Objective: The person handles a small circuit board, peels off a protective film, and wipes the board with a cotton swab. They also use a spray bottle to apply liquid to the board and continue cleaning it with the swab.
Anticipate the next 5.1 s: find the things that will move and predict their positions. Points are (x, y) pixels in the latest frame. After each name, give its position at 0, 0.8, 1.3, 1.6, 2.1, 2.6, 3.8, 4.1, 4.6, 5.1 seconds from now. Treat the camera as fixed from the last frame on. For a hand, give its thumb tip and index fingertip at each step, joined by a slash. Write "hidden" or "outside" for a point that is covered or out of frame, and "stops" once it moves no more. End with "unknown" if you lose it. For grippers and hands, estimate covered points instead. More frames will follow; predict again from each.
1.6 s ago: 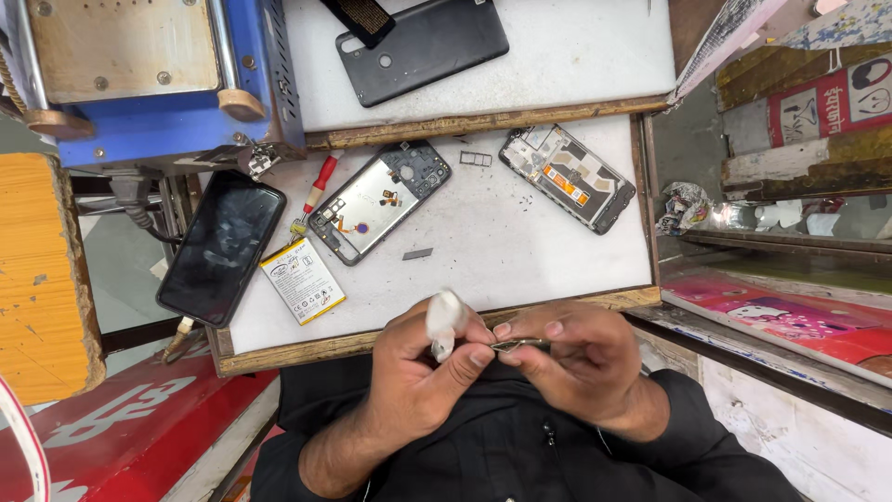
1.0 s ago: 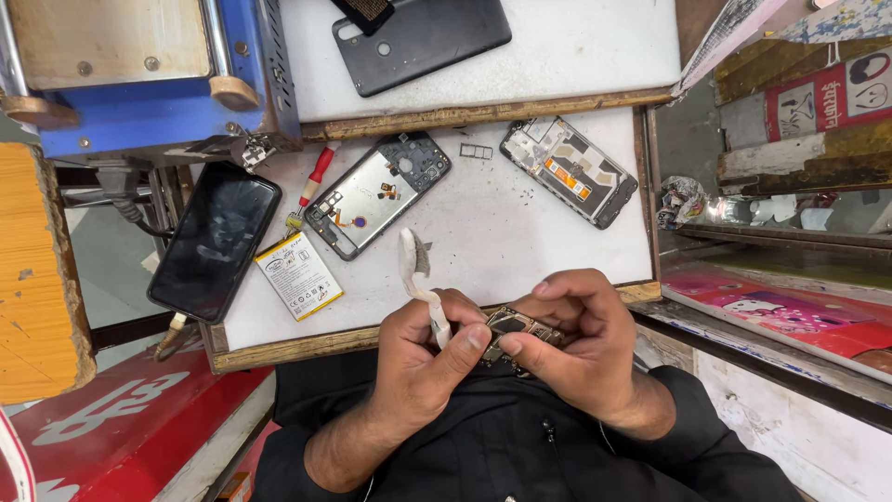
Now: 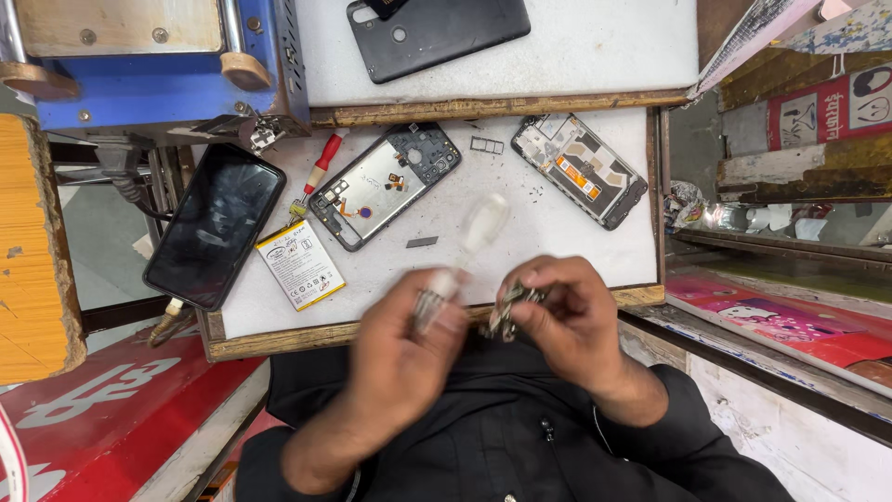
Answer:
small phone circuit board: (513, 307) (486, 246) (483, 244) (488, 243) stops
white toothbrush: (457, 265) (312, 253) stops
thin gray metal blade: (421, 241) (421, 241) (459, 248) hidden hidden hidden hidden hidden hidden hidden
left hand: (453, 308)/(459, 292) (408, 261)/(406, 237) (449, 255)/(449, 240) (470, 238)/(484, 221) (465, 247)/(486, 226) (469, 247)/(487, 227) (469, 248)/(483, 230) (473, 242)/(487, 228) stops
right hand: (520, 313)/(530, 284) (501, 242)/(508, 235) (502, 239)/(508, 233) (502, 240)/(510, 234) (500, 238)/(510, 233) (502, 239)/(511, 235) (506, 238)/(512, 234) stops

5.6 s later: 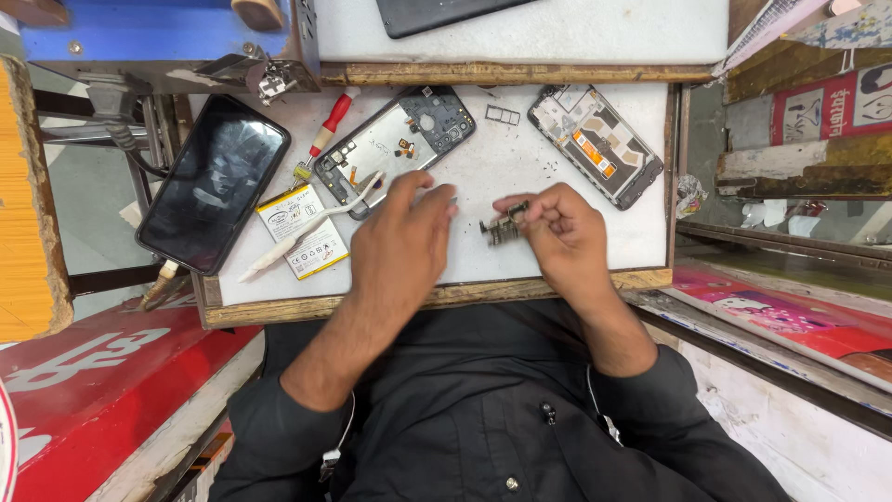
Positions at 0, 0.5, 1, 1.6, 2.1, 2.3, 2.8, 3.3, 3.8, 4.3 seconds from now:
small phone circuit board: (503, 226) (519, 312) (513, 333) (513, 332) (516, 318) (507, 271) (506, 281) (492, 287) (492, 198) (497, 187)
left hand: (450, 210)/(449, 189) (491, 296)/(505, 271) (487, 309)/(495, 285) (483, 307)/(490, 282) (492, 306)/(493, 279) (505, 294)/(492, 240) (497, 291)/(501, 252) (477, 287)/(486, 243) (506, 245)/(488, 221) (491, 229)/(489, 218)
right hand: (524, 211)/(528, 216) (542, 296)/(557, 291) (550, 330)/(561, 289) (546, 333)/(554, 265) (546, 318)/(552, 258) (539, 280)/(544, 224) (530, 269)/(526, 269) (567, 255)/(514, 268) (531, 214)/(531, 218) (502, 228)/(513, 227)

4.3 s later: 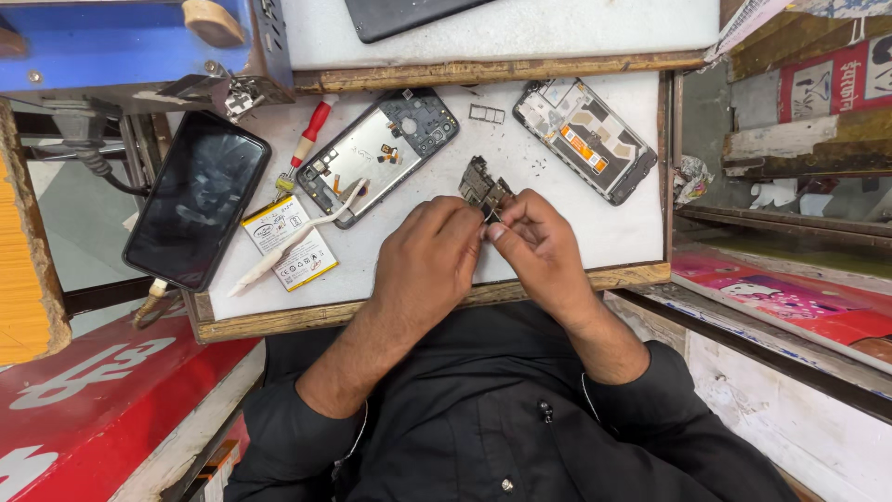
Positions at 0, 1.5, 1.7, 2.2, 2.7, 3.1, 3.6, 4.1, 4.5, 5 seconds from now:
small phone circuit board: (484, 190) (478, 193) (477, 190) (474, 203) (473, 209) (471, 218) (467, 220) (457, 198) (420, 189) (425, 192)
small yellow film piece: hidden hidden hidden hidden hidden hidden hidden (538, 175) (527, 189) (522, 193)
left hand: (478, 234)/(475, 223) (494, 229)/(473, 219) (483, 228)/(470, 221) (473, 230)/(463, 223) (470, 230)/(462, 194) (476, 228)/(465, 192) (477, 228)/(476, 197) (456, 210)/(454, 179) (411, 199)/(415, 167) (409, 201)/(417, 170)
right hand: (492, 231)/(503, 229) (511, 214)/(492, 188) (494, 223)/(494, 191) (493, 234)/(485, 199) (500, 214)/(490, 168) (489, 230)/(491, 222) (499, 218)/(505, 223) (544, 178)/(540, 160) (543, 185)/(524, 168) (539, 186)/(517, 169)

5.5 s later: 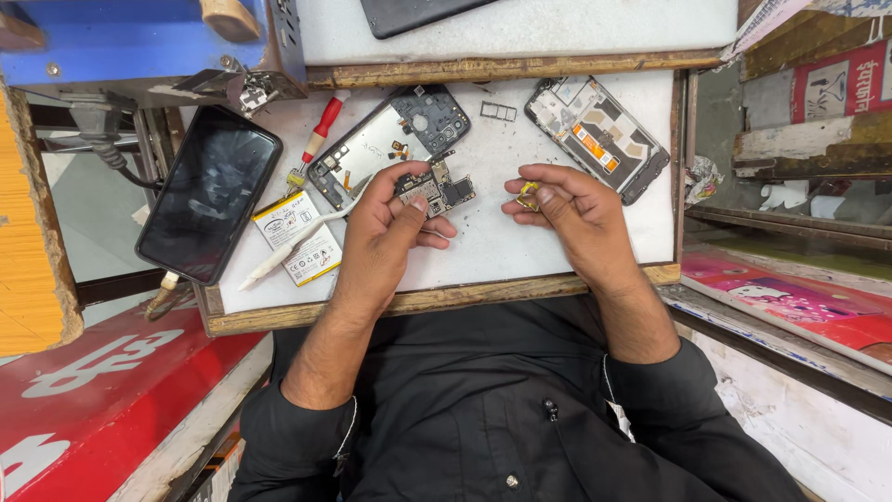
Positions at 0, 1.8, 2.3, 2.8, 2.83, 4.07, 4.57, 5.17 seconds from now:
small phone circuit board: (435, 190) (440, 196) (446, 204) (439, 197) (438, 198) (588, 138) hidden hidden
white toothbrush: (311, 229) (311, 229) (311, 229) (311, 229) (311, 229) (377, 230) (430, 230) (423, 220)
left hand: (420, 200)/(426, 169) (427, 210)/(435, 179) (432, 215)/(442, 186) (423, 207)/(422, 174) (425, 208)/(424, 175) (388, 241)/(380, 221) (415, 258)/(407, 244) (414, 247)/(411, 226)

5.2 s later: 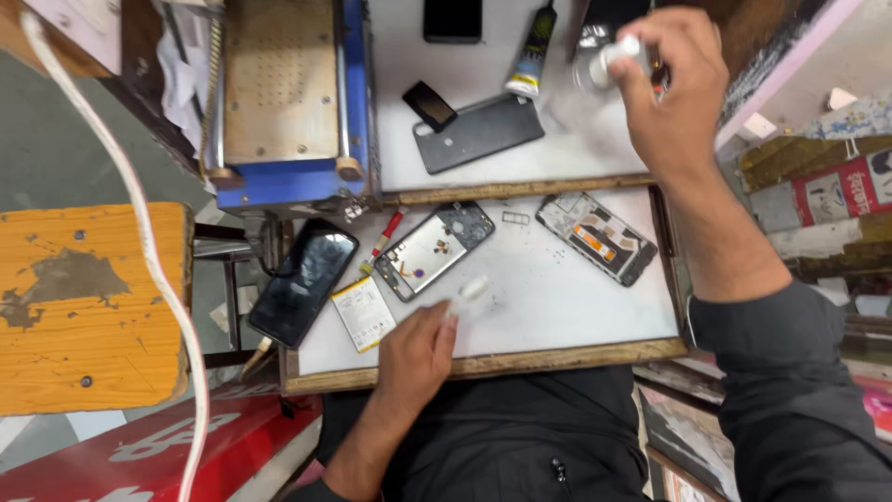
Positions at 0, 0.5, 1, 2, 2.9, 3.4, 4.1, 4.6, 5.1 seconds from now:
small phone circuit board: hidden hidden (640, 116) (650, 119) (649, 115) (639, 197) (541, 292) (534, 294) (545, 288)
white toothbrush: (460, 301) (559, 136) (569, 122) (591, 120) (584, 128) (412, 291) (514, 345) (505, 328) (521, 326)
clear spray bottle: (588, 81) (599, 129) (585, 111) (608, 110) (608, 106) (594, 107) stops
left hand: (454, 313)/(452, 298) (557, 188)/(557, 154) (564, 164)/(567, 129) (603, 161)/(602, 129) (591, 172)/(595, 141) (423, 321)/(416, 278) (489, 385)/(516, 340) (492, 373)/(515, 330) (505, 365)/(528, 319)
right hand: (615, 63)/(630, 47) (607, 113)/(636, 76) (600, 104)/(633, 74) (613, 104)/(638, 80) (613, 97)/(635, 75) (694, 157)/(642, 151) (578, 247)/(545, 271) (573, 241)/(542, 272) (589, 231)/(551, 264)

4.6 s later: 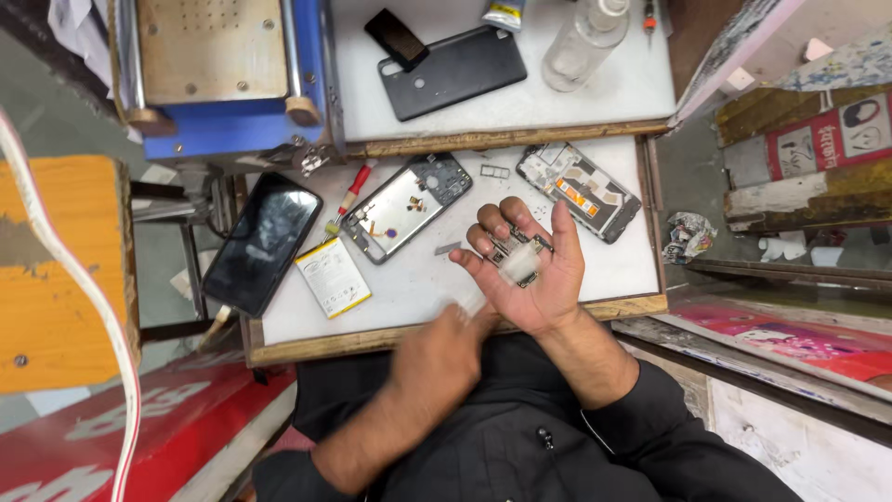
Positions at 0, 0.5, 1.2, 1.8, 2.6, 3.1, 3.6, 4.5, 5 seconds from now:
small phone circuit board: (519, 255) (530, 249) (528, 242) (528, 241) (528, 233) (529, 232) (531, 245) (503, 232) (499, 239)
white toothbrush: (486, 290) (504, 288) (504, 280) (514, 283) (518, 276) (508, 271) (503, 274) (445, 242) (455, 223)
left hand: (474, 336)/(498, 292) (487, 328)/(512, 281) (481, 325)/(502, 280) (489, 323)/(507, 277) (495, 318)/(509, 271) (488, 321)/(500, 272) (477, 322)/(505, 278) (489, 278)/(457, 229) (492, 260)/(460, 216)
right hand: (562, 197)/(528, 231) (578, 186)/(538, 222) (576, 181)/(540, 218) (569, 181)/(533, 216) (572, 179)/(534, 209) (576, 184)/(537, 211) (572, 187)/(539, 216) (571, 205)/(526, 173) (555, 226)/(516, 198)

